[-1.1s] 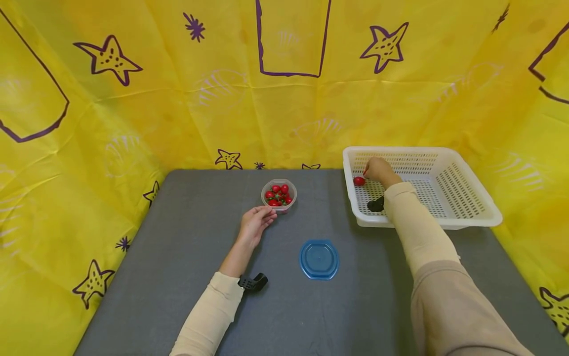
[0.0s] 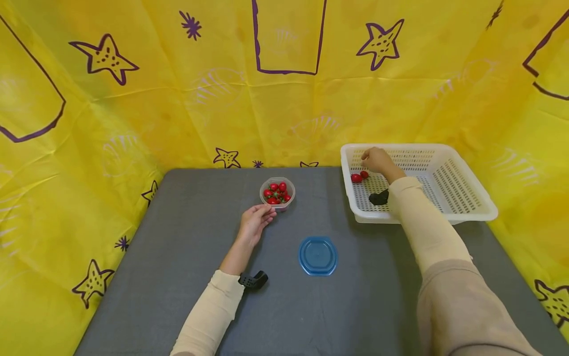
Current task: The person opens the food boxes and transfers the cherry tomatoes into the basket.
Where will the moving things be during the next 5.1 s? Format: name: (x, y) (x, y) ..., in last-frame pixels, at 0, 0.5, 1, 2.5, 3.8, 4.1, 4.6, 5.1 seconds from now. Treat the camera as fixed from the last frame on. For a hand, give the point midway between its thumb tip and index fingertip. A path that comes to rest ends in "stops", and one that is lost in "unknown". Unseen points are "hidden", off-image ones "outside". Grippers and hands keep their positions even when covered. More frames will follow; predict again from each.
right hand: (361, 161) (341, 151) (319, 150) (274, 187) (274, 196) (273, 195) (274, 194) (278, 190)

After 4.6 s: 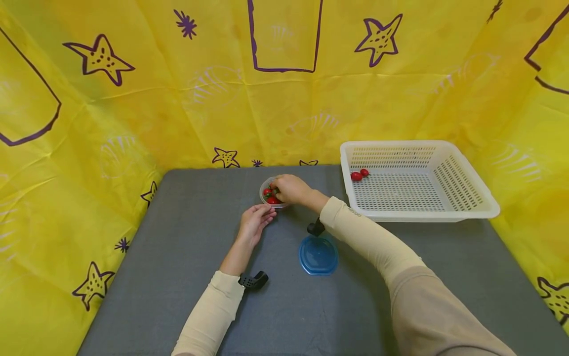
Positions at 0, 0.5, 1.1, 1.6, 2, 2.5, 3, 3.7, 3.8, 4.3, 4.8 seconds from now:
red cherry tomato: (276, 191) (282, 185) (288, 170) (304, 154) (325, 140) (358, 134) (372, 147) (375, 164) (375, 167) (378, 178) (378, 178)
right hand: (273, 193) (277, 189) (283, 173) (297, 157) (317, 144) (351, 139) (368, 153) (375, 177) (375, 178) (373, 172) (347, 153)

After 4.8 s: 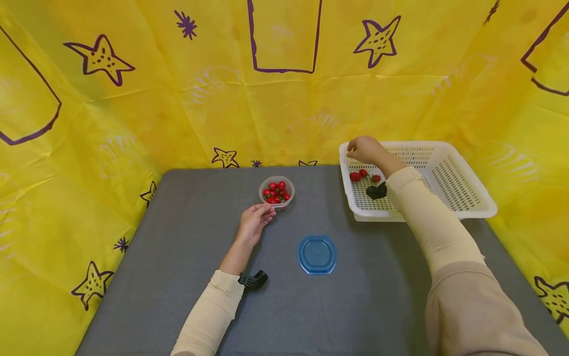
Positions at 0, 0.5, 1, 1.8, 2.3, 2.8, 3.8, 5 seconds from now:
red cherry tomato: (267, 192) (267, 192) (267, 192) (267, 192) (268, 192) (269, 193) (270, 192) (284, 184)
right hand: (346, 153) (318, 155) (296, 167) (266, 197) (264, 200) (264, 201) (265, 200) (282, 182)

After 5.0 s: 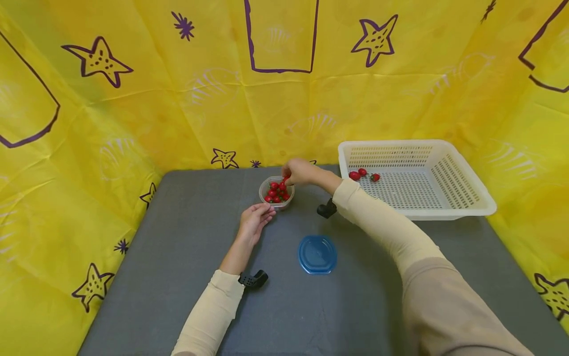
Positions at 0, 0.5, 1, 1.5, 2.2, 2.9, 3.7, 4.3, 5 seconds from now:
red cherry tomato: (283, 184) (311, 162) (343, 151) (370, 157) (387, 173) (383, 180) stops
right hand: (281, 183) (306, 164) (339, 152) (367, 158) (385, 172) (388, 173) (366, 157) (336, 153) (299, 166)

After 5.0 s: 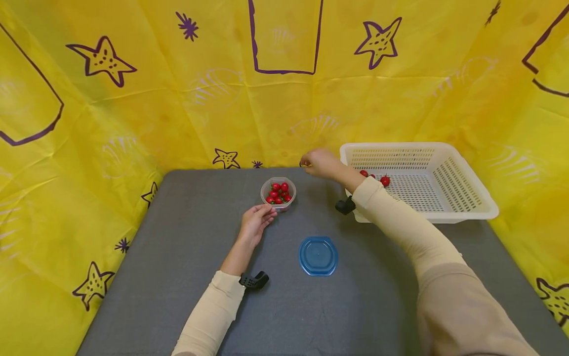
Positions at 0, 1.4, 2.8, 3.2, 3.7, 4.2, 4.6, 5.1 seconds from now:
red cherry tomato: (284, 187) hidden (295, 172) (316, 157) (349, 148) (354, 170) (356, 183) (358, 191)
right hand: (301, 167) (279, 194) (290, 178) (311, 160) (346, 149) (352, 171) (351, 181) (351, 182)

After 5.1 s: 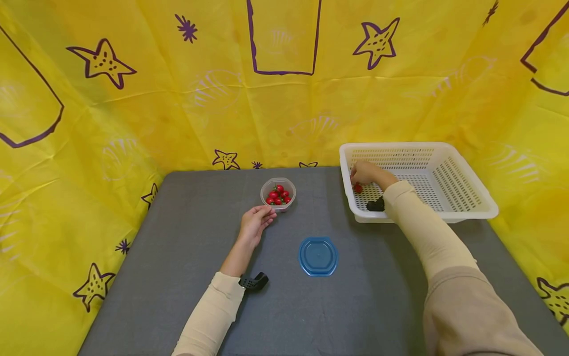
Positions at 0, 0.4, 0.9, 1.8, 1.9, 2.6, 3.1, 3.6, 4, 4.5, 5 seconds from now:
right hand: (350, 182) (353, 176) (345, 163) (314, 161) (312, 162) (296, 166) (284, 172) (273, 184) (271, 190) (273, 194) (273, 195)

